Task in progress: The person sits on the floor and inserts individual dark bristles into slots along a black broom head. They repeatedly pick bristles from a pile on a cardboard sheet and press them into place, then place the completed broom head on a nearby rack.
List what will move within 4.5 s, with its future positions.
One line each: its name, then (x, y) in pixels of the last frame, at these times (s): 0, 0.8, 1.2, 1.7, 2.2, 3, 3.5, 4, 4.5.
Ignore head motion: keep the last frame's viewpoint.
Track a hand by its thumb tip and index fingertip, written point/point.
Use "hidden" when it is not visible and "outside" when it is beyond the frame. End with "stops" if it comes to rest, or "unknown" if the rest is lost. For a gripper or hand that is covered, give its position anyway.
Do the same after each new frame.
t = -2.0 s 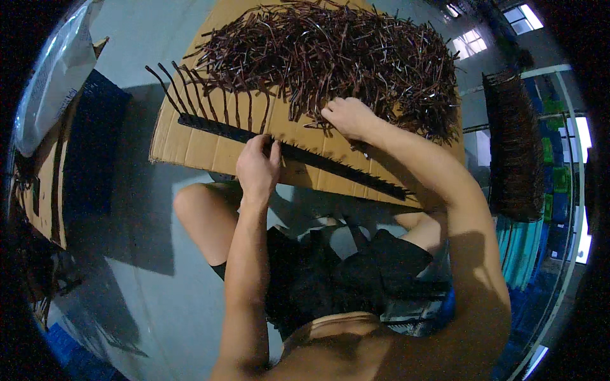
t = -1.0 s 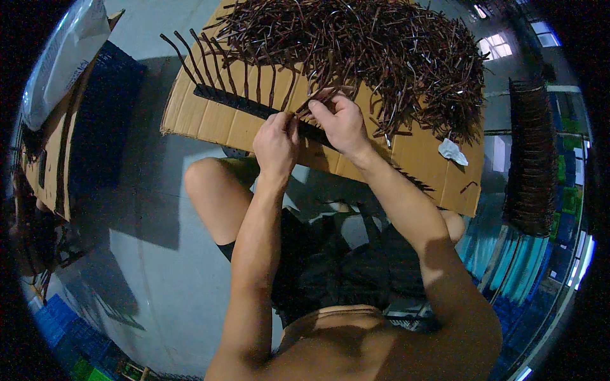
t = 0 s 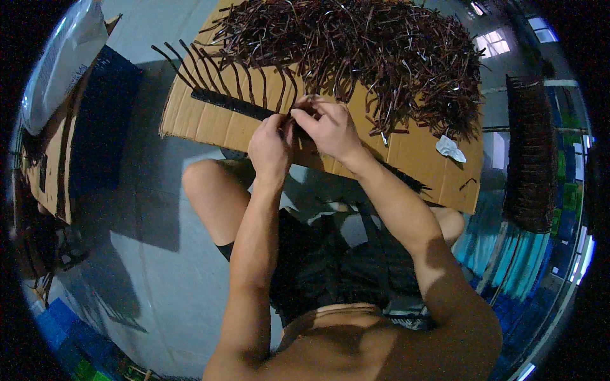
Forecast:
long black slotted broom head: (305, 130) (308, 133) (310, 131) (313, 134) (315, 136) (293, 127) (288, 123) stops
small bunch of dark bristles: (310, 101) (321, 106) (337, 107) (333, 110) (312, 105) hidden hidden hidden hidden
small bunch of dark bristles: hidden hidden hidden hidden hidden (331, 80) (331, 95) stops
left hand: (292, 124)/(284, 120) (302, 124)/(298, 124) (314, 130)/(306, 128) (312, 129)/(307, 129) (306, 129)/(300, 127) (299, 121)/(290, 115) (298, 120)/(293, 119) stops
right hand: (300, 111)/(301, 105) (311, 110)/(311, 108) (327, 109)/(325, 108) (322, 112)/(321, 111) (319, 120)/(317, 109) (338, 75)/(336, 71) (317, 101)/(316, 101) (311, 106)/(314, 103) (307, 108)/(305, 102)

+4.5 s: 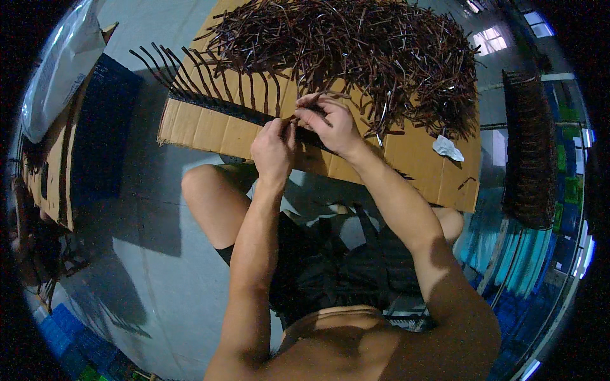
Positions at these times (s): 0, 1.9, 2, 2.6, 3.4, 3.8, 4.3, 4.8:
small bunch of dark bristles: (319, 102) (322, 102) (321, 103) (315, 109) (332, 116) (336, 116) hidden hidden
left hand: (291, 124)/(286, 126) (304, 129)/(298, 130) (303, 130)/(298, 129) (302, 137)/(297, 124) (315, 135)/(310, 136) (314, 135)/(310, 137) (287, 131)/(280, 130) (300, 133)/(292, 130)
right hand: (300, 112)/(298, 107) (308, 108)/(307, 106) (310, 109)/(308, 105) (305, 119)/(306, 115) (332, 113)/(330, 108) (329, 117)/(328, 112) (346, 97)/(341, 90) (335, 93)/(333, 87)

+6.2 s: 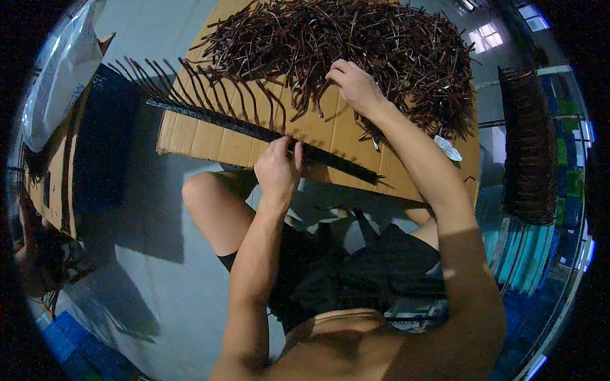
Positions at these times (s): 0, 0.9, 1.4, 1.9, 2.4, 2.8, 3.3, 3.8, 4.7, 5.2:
long black slotted broom head: (259, 132) (259, 134) (260, 132) (263, 133) (263, 134) (263, 134) (248, 131) stops
curved dark brown bristle: hidden (323, 105) (318, 118) (333, 107) (338, 110) (334, 113) (280, 112) (289, 109) (281, 111) (272, 103)
curved dark brown bristle: hidden hidden hidden hidden hidden hidden (340, 83) (323, 106) (293, 113) (289, 108)
left hand: (297, 143)/(290, 139) (295, 142)/(290, 139) (295, 143)/(291, 144) (307, 148)/(299, 144) (308, 146)/(302, 147) (307, 147)/(303, 145) (286, 141)/(280, 142) (295, 144)/(290, 143) (291, 145)/(287, 145) (307, 150)/(300, 148)
right hand: (340, 84)/(331, 77) (313, 114)/(312, 111) (304, 133)/(302, 127) (314, 128)/(314, 128) (316, 125)/(315, 124) (313, 130)/(312, 128) (335, 82)/(339, 97) (304, 125)/(304, 124) (290, 141)/(294, 132) (350, 120)/(351, 113)

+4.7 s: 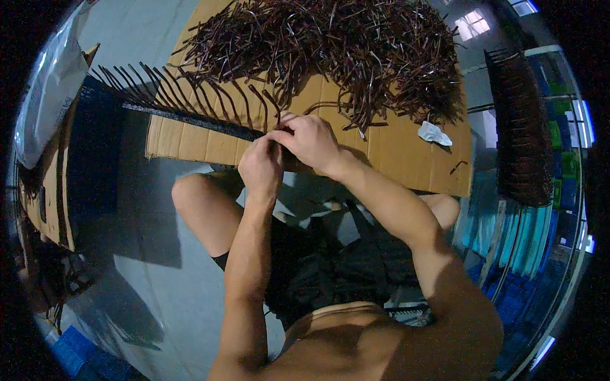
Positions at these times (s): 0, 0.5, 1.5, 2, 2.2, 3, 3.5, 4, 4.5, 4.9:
curved dark brown bristle: (322, 105) (314, 102) (290, 122) (295, 117) (294, 118) (294, 118) (296, 114) (297, 117) (273, 110) (273, 109)
curved dark brown bristle: hidden hidden hidden (351, 134) (338, 122) (331, 116) (322, 117) (313, 114) (283, 119) (283, 120)
left hand: (276, 140)/(272, 140) (292, 144)/(285, 143) (289, 144)/(283, 145) (303, 146)/(296, 144) (301, 147)/(296, 147) (301, 147)/(295, 149) (301, 146)/(296, 148) (302, 149)/(296, 151) (298, 148)/(291, 145) (300, 147)/(293, 145)
right hand: (274, 136)/(278, 127) (334, 112)/(335, 105) (305, 132)/(303, 123) (355, 145)/(355, 142) (325, 135)/(324, 132) (312, 138)/(313, 133) (310, 135)/(312, 130) (307, 142)/(310, 135) (332, 108)/(332, 97) (302, 120)/(316, 104)

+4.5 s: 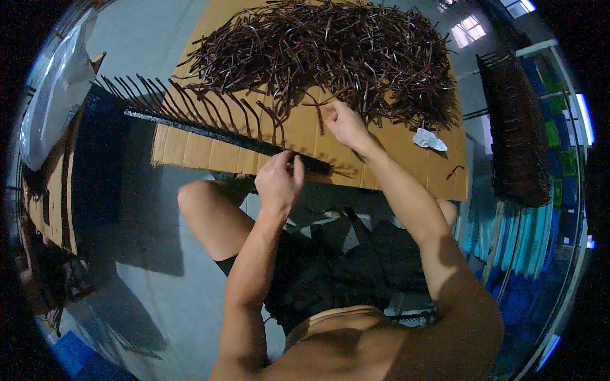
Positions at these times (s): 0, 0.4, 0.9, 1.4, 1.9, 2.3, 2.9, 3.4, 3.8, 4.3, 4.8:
long black slotted broom head: (223, 136) (224, 135) (219, 134) (219, 135) (221, 135) (218, 134) (209, 133) (211, 131) (211, 131) (202, 128) (202, 129)
curved dark brown bristle: (317, 112) (310, 115) (325, 118) (293, 130) (299, 127) (297, 127) (279, 127) (279, 125) (278, 124) (263, 122) (267, 121)
curved dark brown bristle: hidden hidden (313, 106) (307, 106) (335, 121) (329, 127) (295, 132) (296, 128) (294, 128) (279, 128) (282, 128)
curved dark brown bristle: hidden hidden hidden hidden hidden hidden (298, 100) (334, 132) (335, 130) (302, 130) (307, 129)
curved dark brown bristle: hidden hidden hidden hidden hidden hidden hidden hidden hidden (307, 84) (328, 106)
right hand: (329, 118)/(328, 107) (300, 130)/(313, 114) (303, 139)/(304, 134) (318, 115)/(311, 109) (319, 138)/(319, 136) (316, 147)/(316, 143) (291, 111)/(296, 109) (314, 149)/(314, 145) (312, 149)/(310, 145) (317, 92)/(306, 83) (321, 109)/(321, 101)

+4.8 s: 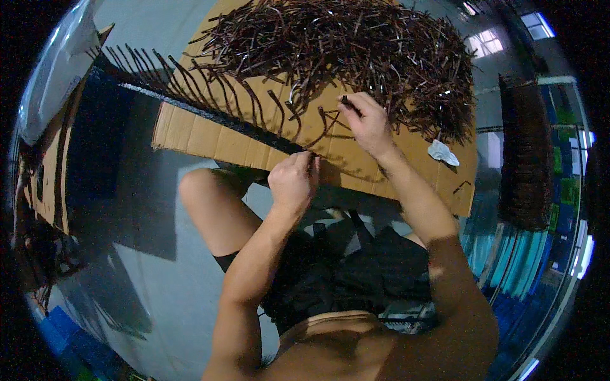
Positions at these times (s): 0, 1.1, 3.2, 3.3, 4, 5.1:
long black slotted broom head: (212, 114) (220, 120) (510, 250) (508, 248) (523, 255) (524, 245)
curved dark brown bristle: (349, 105) (345, 132) hidden hidden hidden hidden
left hand: (316, 158)/(309, 157) (313, 157)/(309, 156) (475, 229)/(475, 224) (478, 234)/(479, 230) (480, 205)/(478, 206) (396, 207)/(396, 205)
right hand: (341, 108)/(341, 99) (325, 140)/(324, 137) (506, 242)/(502, 240) (506, 240)/(502, 239) (500, 240)/(500, 240) (468, 336)/(465, 339)

